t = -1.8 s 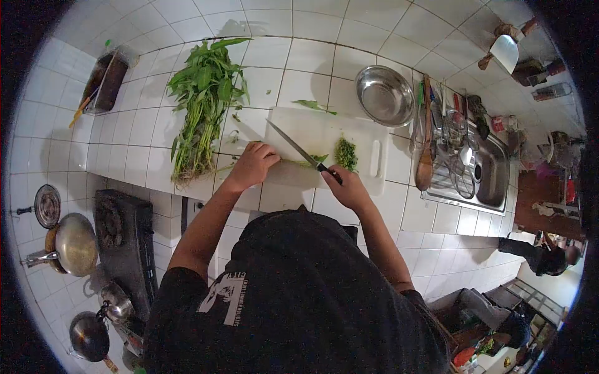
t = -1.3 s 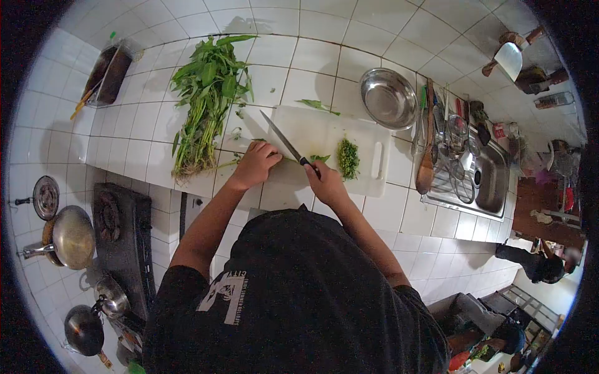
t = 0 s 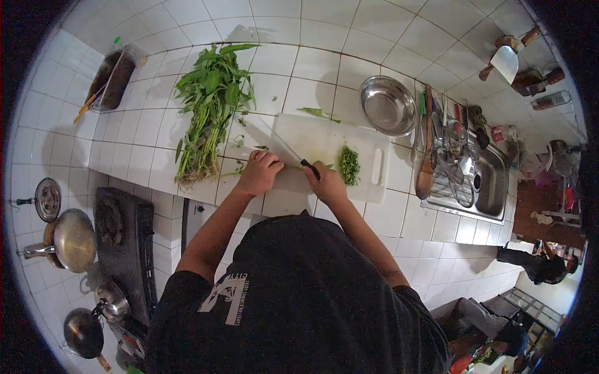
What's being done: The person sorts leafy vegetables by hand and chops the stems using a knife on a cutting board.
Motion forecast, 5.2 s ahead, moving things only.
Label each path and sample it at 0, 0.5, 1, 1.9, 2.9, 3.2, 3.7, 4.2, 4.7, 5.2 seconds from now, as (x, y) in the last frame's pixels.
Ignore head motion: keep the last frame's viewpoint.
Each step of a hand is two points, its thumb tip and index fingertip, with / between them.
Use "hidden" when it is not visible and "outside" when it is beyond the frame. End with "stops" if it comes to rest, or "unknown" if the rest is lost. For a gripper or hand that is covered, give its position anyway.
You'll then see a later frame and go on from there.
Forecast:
black-handled kitchen knife: (288, 150) (312, 137) (309, 144) (317, 142) (315, 138) (297, 156) (303, 158) (298, 157) (293, 153) (315, 136)
single long green vegetable stalk: (285, 166) (296, 166) (301, 161) (305, 166) (280, 158) (277, 159) (277, 158) (278, 157) (273, 159) (242, 181)
small leafy green sprig: (327, 166) (326, 164) (324, 163) (331, 164) (308, 145) stops
left hand: (275, 172)/(281, 165) (290, 168)/(296, 157) (297, 160)/(298, 156) (300, 156)/(299, 151) (276, 162)/(276, 157) (273, 163)/(275, 156) (274, 162)/(277, 155) (275, 162)/(278, 156) (268, 165)/(268, 160) (295, 157)/(295, 148)
right hand: (305, 170)/(315, 171) (324, 172)/(325, 179) (318, 178)/(323, 174) (321, 179)/(325, 177) (322, 170)/(321, 172) (318, 176)/(321, 176) (322, 171)/(328, 177) (320, 175)/(328, 180) (319, 177)/(327, 184) (328, 166)/(321, 176)

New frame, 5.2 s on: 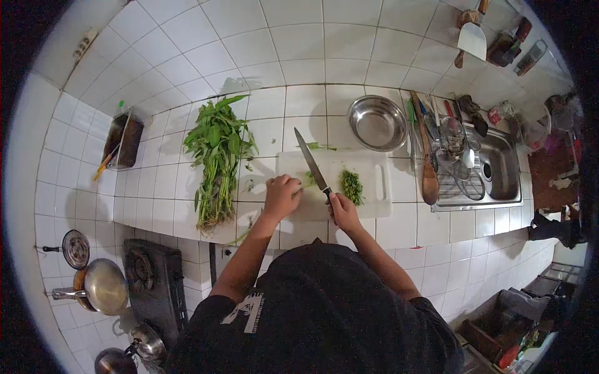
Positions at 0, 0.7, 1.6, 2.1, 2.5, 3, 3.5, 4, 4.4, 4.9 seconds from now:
black-handled kitchen knife: (314, 168) (321, 164) (318, 150) (317, 128) (294, 120) (316, 128) (352, 152) (355, 150) (325, 181) (348, 193)
single long green vegetable stalk: (255, 223) (255, 223) (255, 223) (255, 223) (255, 223) (255, 223) (255, 223) (255, 223) (255, 223) (260, 212)
small leafy green sprig: (310, 178) (306, 166) (311, 180) (315, 163) (307, 146) stops
left hand: (299, 191)/(298, 183) (300, 171)/(299, 171) (306, 191)/(307, 190) (291, 177)/(291, 176) (294, 171)/(294, 171) (302, 154)/(301, 156) (306, 179)/(297, 177) (300, 155)/(304, 159) (263, 196)/(261, 192) (269, 215)/(264, 210)
right hand: (331, 194)/(328, 204) (335, 194)/(331, 203) (311, 191)/(319, 187) (315, 166)/(324, 164) (316, 145)/(321, 135) (331, 164)/(337, 156) (353, 190)/(361, 190) (356, 192)/(364, 193) (335, 204)/(345, 204) (359, 210)/(368, 209)

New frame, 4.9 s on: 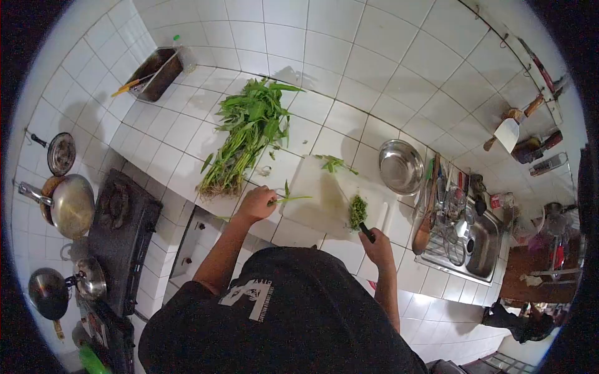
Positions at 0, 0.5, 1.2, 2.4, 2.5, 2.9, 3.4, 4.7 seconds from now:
black-handled kitchen knife: (356, 216) (343, 176) (372, 176) (395, 174) (392, 173) (405, 180) (435, 193) (426, 197)
single long green vegetable stalk: (277, 199) (325, 194) (349, 208) (368, 201) (365, 201) (371, 203) (390, 208) (380, 211)
left hand: (276, 206)/(273, 200) (311, 204)/(308, 199) (323, 203)/(321, 202) (328, 216)/(327, 213) (330, 216)/(329, 212) (324, 197)/(319, 200) (335, 161)/(325, 166) (320, 180)/(319, 183)
right hand: (361, 235)/(367, 237) (333, 216)/(338, 217) (343, 210)/(351, 210) (365, 199)/(371, 205) (362, 200)/(369, 206) (372, 203)/(378, 209) (402, 206)/(406, 213) (392, 208)/(396, 215)

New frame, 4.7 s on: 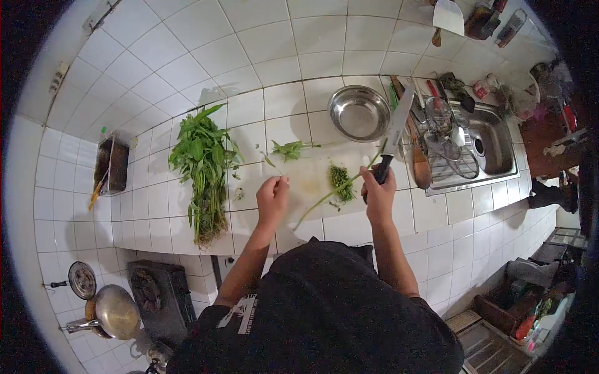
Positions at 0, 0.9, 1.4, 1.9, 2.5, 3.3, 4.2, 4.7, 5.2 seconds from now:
black-handled kitchen knife: (394, 136) (387, 128) (397, 136) (397, 139) (403, 144) (439, 161) (425, 149) (439, 157) (441, 156)
single long green vegetable stalk: (343, 185) (348, 170) (356, 177) (354, 182) (355, 181) (385, 207) (378, 186) (381, 197) (381, 196)
left hand: (281, 178)/(284, 180) (318, 196)/(315, 190) (327, 205)/(324, 198) (316, 202)/(315, 201) (307, 191)/(305, 191) (290, 159)/(282, 154) (334, 207)/(338, 213) (312, 190)/(315, 198) (291, 156)/(280, 150)
right hand: (363, 167)/(373, 170) (360, 156)/(369, 159) (368, 161)/(377, 166) (366, 168)/(375, 171) (370, 170)/(381, 174) (408, 176)/(417, 181) (395, 169)/(403, 173) (410, 170)/(416, 175) (411, 170)/(417, 175)

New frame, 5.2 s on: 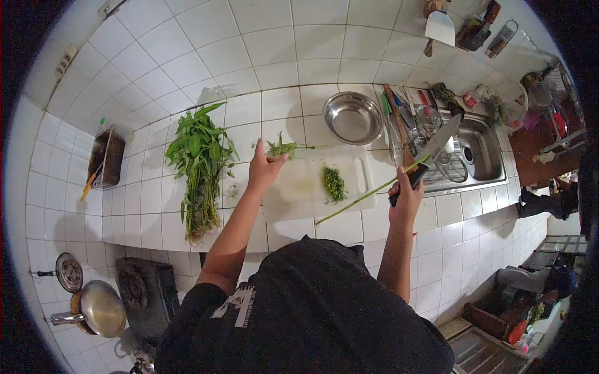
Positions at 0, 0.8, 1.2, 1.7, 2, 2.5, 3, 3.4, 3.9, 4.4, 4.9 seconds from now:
black-handled kitchen knife: (430, 154) (298, 134) (337, 155) (347, 154) (341, 156) (302, 197) (302, 199) (301, 200) (301, 196) (357, 185) (367, 183)
single long green vegetable stalk: (373, 193) (278, 184) (277, 182) (277, 188) (265, 186) (271, 210) (272, 211) (271, 211) (255, 206) stops
left hand: (287, 154)/(276, 149) (287, 203)/(286, 199) (287, 214)/(294, 206) (290, 196)/(293, 193) (275, 191)/(277, 184) (282, 210)/(282, 204) (282, 209)/(282, 205) (282, 208)/(283, 203) (261, 182)/(255, 173) (300, 201)/(297, 192) (299, 200)/(297, 197)
right hand: (401, 168)/(407, 173) (296, 187)/(307, 184) (333, 197)/(340, 198) (338, 196)/(343, 199) (348, 194)/(343, 196) (320, 220)/(326, 222) (317, 220)/(325, 223) (315, 221)/(324, 225) (318, 220)/(327, 223) (364, 212)/(370, 212) (372, 209)/(380, 206)

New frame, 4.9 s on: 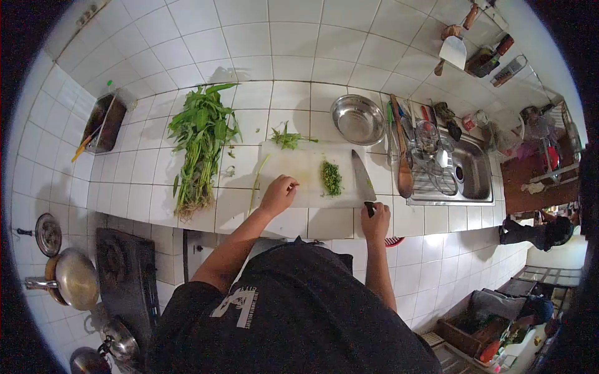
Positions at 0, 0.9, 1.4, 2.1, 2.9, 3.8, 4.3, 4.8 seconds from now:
single long green vegetable stalk: (257, 180) (257, 180) (257, 180) (257, 180) (257, 180) (257, 180) (257, 171) (244, 167)
left hand: (297, 189)/(296, 185) (257, 228)/(258, 226) (285, 271)/(286, 268) (395, 277)/(392, 283) (424, 256)/(421, 260) (303, 202)/(297, 205) (263, 167)/(260, 159) (254, 158)/(253, 151)
right hand: (366, 207)/(374, 205) (264, 232)/(259, 226) (292, 275)/(290, 269) (414, 284)/(415, 280) (430, 255)/(434, 247) (360, 209)/(370, 202) stops

